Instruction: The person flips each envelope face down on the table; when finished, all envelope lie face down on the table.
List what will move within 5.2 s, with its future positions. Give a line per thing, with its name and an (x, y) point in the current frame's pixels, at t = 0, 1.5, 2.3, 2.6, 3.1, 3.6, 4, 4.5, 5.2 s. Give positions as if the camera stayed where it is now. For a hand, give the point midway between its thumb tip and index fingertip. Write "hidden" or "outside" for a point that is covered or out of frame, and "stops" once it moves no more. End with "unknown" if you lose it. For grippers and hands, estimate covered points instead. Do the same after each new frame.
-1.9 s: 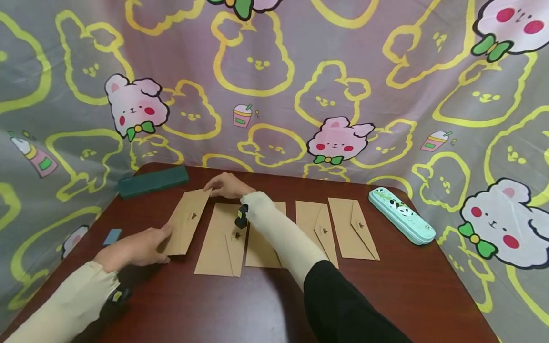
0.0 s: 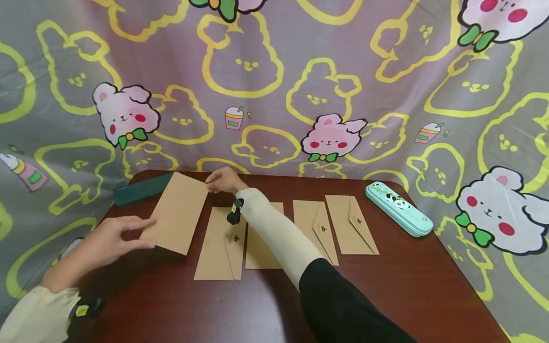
brown paper envelope: (176, 212) (183, 226) stops
brown paper envelope: (221, 242) (226, 239) (229, 233) (229, 225) (226, 228) (225, 226) (224, 222) (226, 217) (223, 235)
left hand: (155, 234) (221, 265) (224, 255) (224, 248) (233, 253) (229, 253) (223, 252) (209, 246) (206, 260)
right hand: (205, 187) (242, 208) (237, 196) (227, 190) (224, 190) (227, 204) (231, 200) (247, 183) (237, 207)

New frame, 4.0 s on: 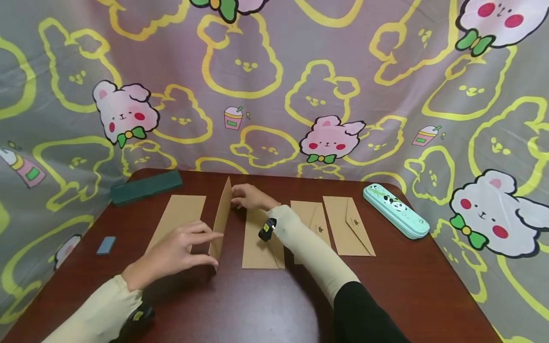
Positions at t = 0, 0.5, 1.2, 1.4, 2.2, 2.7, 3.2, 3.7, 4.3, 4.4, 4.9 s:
brown paper envelope: (221, 221) (223, 217) (220, 235) (220, 235) (222, 228) stops
brown paper envelope: (262, 239) (262, 239) (262, 239) (262, 239) (266, 235) (266, 230) (262, 222) stops
left hand: (220, 252) (206, 245) (203, 259) (202, 262) (247, 265) (252, 261) (262, 250) (263, 233) (270, 247) stops
right hand: (229, 200) (245, 182) (234, 207) (232, 207) (272, 202) (276, 200) (259, 185) (259, 187) (263, 186) (264, 194) (261, 203)

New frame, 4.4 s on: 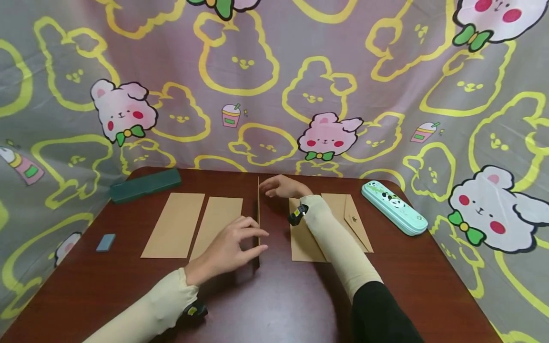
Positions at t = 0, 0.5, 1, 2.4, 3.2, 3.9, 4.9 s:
brown paper envelope: (305, 233) (305, 233) (305, 233) (314, 227) (313, 226) (306, 212) (303, 214)
left hand: (268, 244) (267, 245) (252, 244) (302, 253) (300, 257) (302, 241) (313, 238)
right hand: (262, 191) (260, 201) (278, 185) (318, 202) (322, 194) (305, 181) (299, 179)

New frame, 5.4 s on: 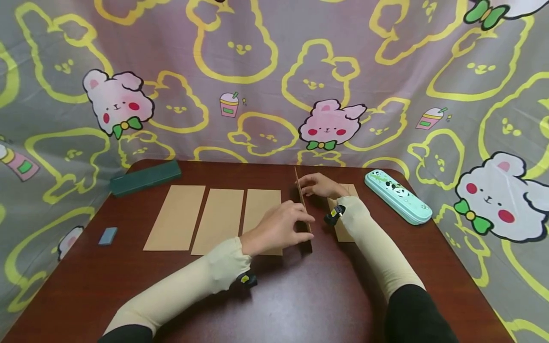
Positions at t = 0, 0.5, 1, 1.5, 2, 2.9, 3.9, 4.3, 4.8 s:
brown paper envelope: (302, 203) (304, 203) (306, 209) (305, 223) (304, 215) stops
brown paper envelope: (345, 217) (345, 217) (345, 217) (345, 217) (345, 217) (354, 212) (349, 206) (350, 207) (349, 201)
left hand: (314, 231) (315, 232) (299, 235) (289, 256) (317, 241) (344, 242) (348, 243) (351, 226) (362, 229)
right hand: (299, 188) (299, 190) (312, 182) (309, 194) (351, 186) (356, 185) (335, 170) stops

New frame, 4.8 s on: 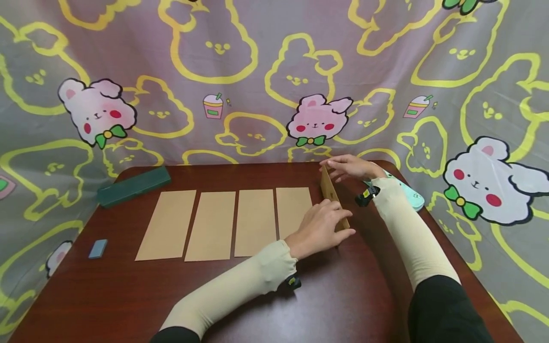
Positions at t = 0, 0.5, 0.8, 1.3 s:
left hand: (353, 224) (355, 227) (342, 231) unknown
right hand: (324, 166) (324, 184) (336, 178) unknown

